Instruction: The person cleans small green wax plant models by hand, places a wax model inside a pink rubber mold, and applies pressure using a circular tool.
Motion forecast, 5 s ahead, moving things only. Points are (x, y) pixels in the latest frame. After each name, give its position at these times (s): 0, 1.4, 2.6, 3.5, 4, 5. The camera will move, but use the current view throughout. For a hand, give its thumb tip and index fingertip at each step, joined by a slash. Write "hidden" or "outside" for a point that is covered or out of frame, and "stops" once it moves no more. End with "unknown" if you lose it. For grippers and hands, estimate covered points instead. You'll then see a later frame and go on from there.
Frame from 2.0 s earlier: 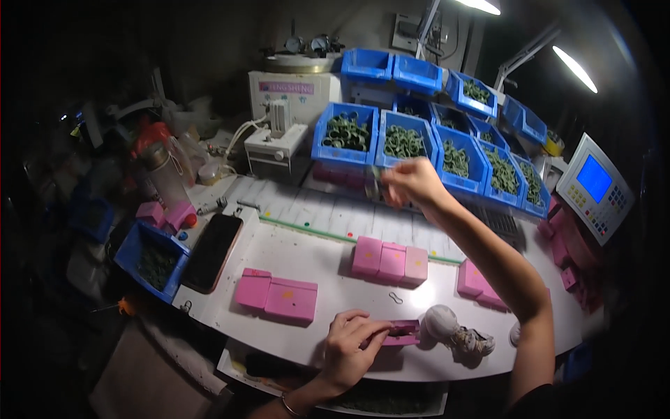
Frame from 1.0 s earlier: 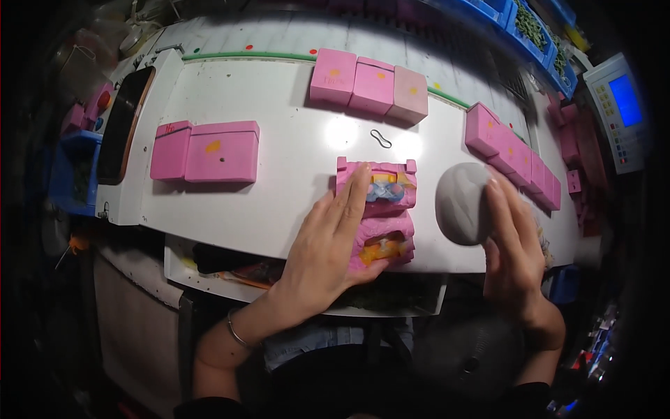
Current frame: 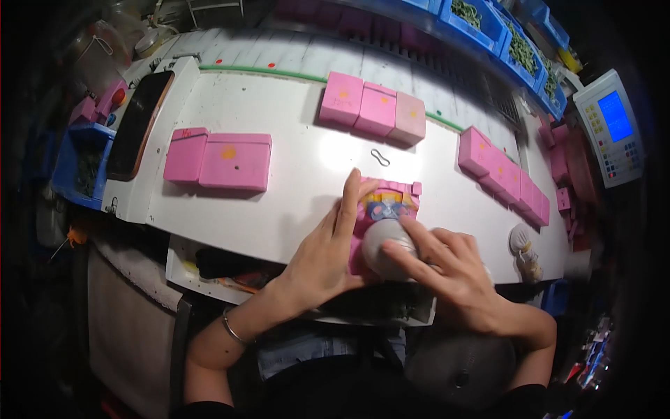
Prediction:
pink rubber mold: (383, 217) (380, 221) (392, 241) (403, 240) (403, 240) (404, 253)
large white cloth powder pouch: (389, 248) (410, 201) (455, 206) stops
black rubber band: (380, 157) (380, 157) (381, 159) (431, 216) (456, 244) (444, 254)
left hand: (381, 274)/(356, 167) (390, 257)/(347, 148) (380, 258)/(383, 216) (425, 235)/(423, 201) (431, 309)/(434, 297) (388, 268)/(390, 214)
right hand: (418, 274)/(386, 249) (434, 223)/(402, 193) (385, 167)/(388, 154) (430, 230)/(432, 224) (449, 256)/(467, 203) (431, 277)/(426, 231)

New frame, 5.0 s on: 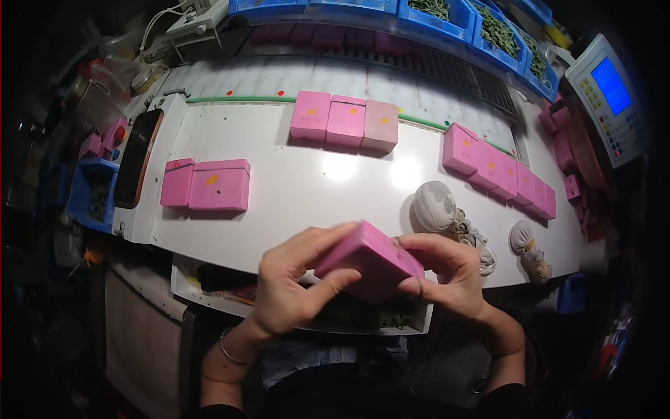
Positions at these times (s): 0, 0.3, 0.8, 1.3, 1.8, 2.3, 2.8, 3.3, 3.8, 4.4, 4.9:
pink rubber mold: (370, 262) (383, 269) (355, 254) (344, 227) (348, 226) (340, 229) (202, 63) (198, 64) hidden hidden hidden
pink rubber mold with yellow mark: (220, 185) (220, 185) (220, 185) (220, 185) (220, 185) (220, 185) (220, 185) (220, 185) (250, 194) (306, 216) (346, 234)
black rubber band: (408, 262) (404, 267) (366, 243) (353, 222) (354, 222) (351, 221) (205, 52) hidden hidden hidden hidden
black rubber band: (221, 170) (221, 170) (221, 170) (221, 170) (221, 170) (221, 170) (221, 170) (221, 170) (259, 189) (312, 202) (367, 204)
left hand: (356, 276)/(352, 224) (365, 289)/(390, 245) (344, 250)/(343, 208) (333, 228)/(328, 202) (358, 275)/(330, 196) (356, 263)/(320, 195) (209, 60)/(183, 57) (225, 74)/(196, 67) (273, 216)/(245, 148) (340, 241)/(273, 180) (351, 278)/(320, 180)
right hand: (401, 286)/(396, 239) (396, 284)/(398, 248) (499, 183)/(499, 152) (601, 138)/(604, 128) (607, 148)/(615, 126) (600, 145)/(602, 126) (553, 153)/(550, 135) (514, 176)/(504, 161) (390, 239)/(379, 219) (354, 227)/(348, 201) (384, 214)/(389, 209)

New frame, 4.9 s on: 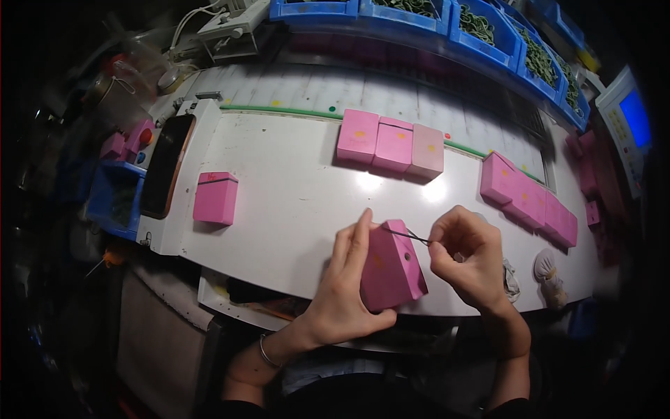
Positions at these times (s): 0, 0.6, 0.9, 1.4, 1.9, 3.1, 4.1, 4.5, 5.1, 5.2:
pink rubber mold with yellow mark: (393, 266) (391, 275) (389, 280) (383, 270) (387, 269) (406, 269) (406, 269) (402, 280) (406, 264) (407, 265)
black rubber band: (416, 238) (400, 184) stops
green wax model: hidden hidden hidden (397, 263) (378, 267) (400, 267) (402, 275) (399, 287) (382, 306) (381, 304)
left hand: (389, 304)/(368, 208) (395, 318)/(392, 233) (389, 313)/(388, 235) (367, 292)/(347, 238) (399, 333)/(391, 307) (374, 212)/(392, 245) (414, 289)/(396, 255) (398, 295)/(398, 276) (381, 318)/(386, 296) (384, 314)/(387, 297)
right hand: (429, 247)/(435, 243) (385, 309)/(406, 282) (394, 300)/(399, 283) (413, 276)/(414, 270) (401, 265)/(401, 237) (413, 271)/(419, 261) (423, 237)/(416, 238) (429, 236)/(418, 242) (431, 238)/(429, 229) (436, 237)/(431, 227)

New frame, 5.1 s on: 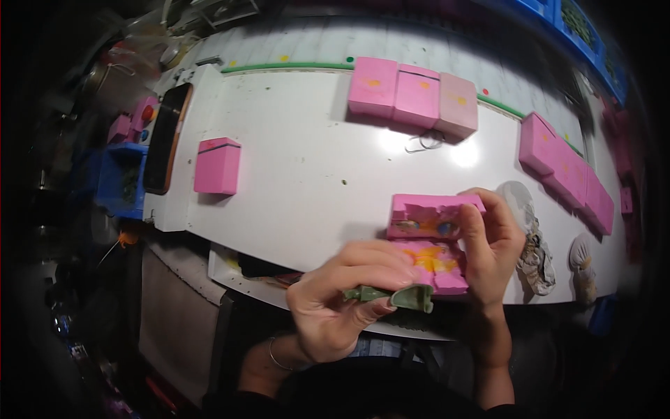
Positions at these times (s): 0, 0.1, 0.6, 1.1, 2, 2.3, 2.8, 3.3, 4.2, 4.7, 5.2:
green wax model: (396, 297) (394, 296) (387, 299) (413, 303) (425, 332) (429, 334) (422, 346) (409, 319) (414, 314) (409, 333) (421, 321)
left hand: (393, 313)/(401, 284) (395, 312)/(402, 285) (377, 307)/(395, 281) (408, 312)/(410, 299) (419, 345)/(421, 336) (420, 330)/(428, 316) (413, 335)/(428, 322) (414, 322)/(412, 306) (409, 325)/(414, 317) (415, 333)/(420, 323) (409, 317)/(416, 312)
right hand: (462, 209)/(460, 197) (468, 208)/(462, 195) (482, 227)/(486, 206) (427, 323)/(441, 301) (433, 357)/(438, 350) (458, 315)/(433, 353) (452, 346)/(426, 369) (444, 319)/(421, 347) (430, 331)/(415, 353) (440, 338)/(423, 371) (441, 338)/(452, 301)

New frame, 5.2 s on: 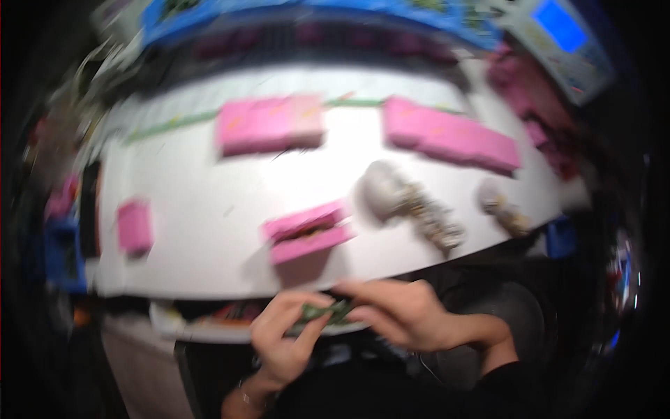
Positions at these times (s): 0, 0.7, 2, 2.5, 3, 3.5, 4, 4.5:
pink rubber mold with yellow mark: (307, 233) (290, 238) (288, 241) (289, 238) (289, 238) (294, 239) (304, 233) (304, 233)
large white cloth powder pouch: (389, 193) (389, 193) (389, 193) (389, 193) (389, 193) (389, 193) (389, 193) (356, 224)
green wax model: (328, 311) (551, 102) hidden hidden hidden hidden hidden hidden
round pink plastic basin: (544, 105) (544, 105) (545, 97) (534, 94) (553, 123) (546, 173) (536, 167) (536, 167)
left hand: (319, 312)/(322, 306) (269, 238)/(264, 230) (280, 275)/(259, 216) (283, 269)/(259, 214) (281, 268)/(258, 212) (290, 270)/(263, 213) (316, 282)/(282, 202) (323, 279)/(283, 201)
right hand: (353, 320)/(345, 284) (552, 105)/(555, 100) (528, 96)/(527, 86) (544, 97)/(550, 94) (553, 152)/(553, 149) (541, 216)/(542, 215) (440, 236)/(441, 190) (385, 242)/(354, 210)

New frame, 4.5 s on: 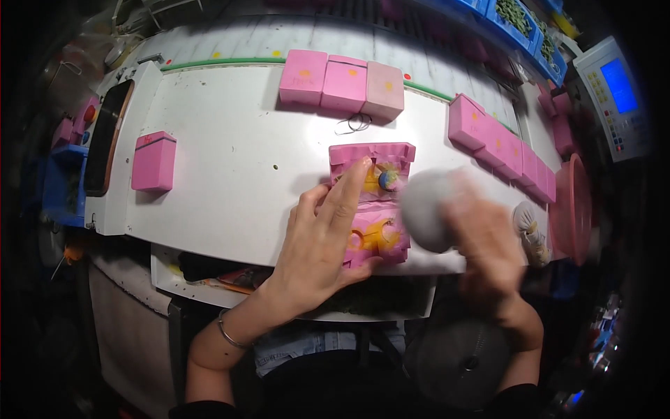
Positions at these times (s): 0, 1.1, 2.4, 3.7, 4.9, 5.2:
pink rubber mold with yellow mark: (372, 205) (386, 219) (388, 235) (374, 222) (370, 215) (375, 244)
large white cloth powder pouch: (433, 211) (429, 182) (454, 182) stops
black rubber band: (354, 125) (354, 125) (354, 125) (340, 134) (441, 217) (419, 241)
left hand: (368, 259)/(363, 164) (387, 263)/(375, 152) (387, 251)/(372, 201) (315, 192)/(304, 152) (354, 230)/(337, 185) (371, 257)/(358, 202)
right hand: (451, 237)/(445, 196) (455, 213)/(424, 179) (423, 249)/(422, 193) (351, 137)/(354, 132) (432, 241)/(432, 200) (411, 258)/(404, 220)

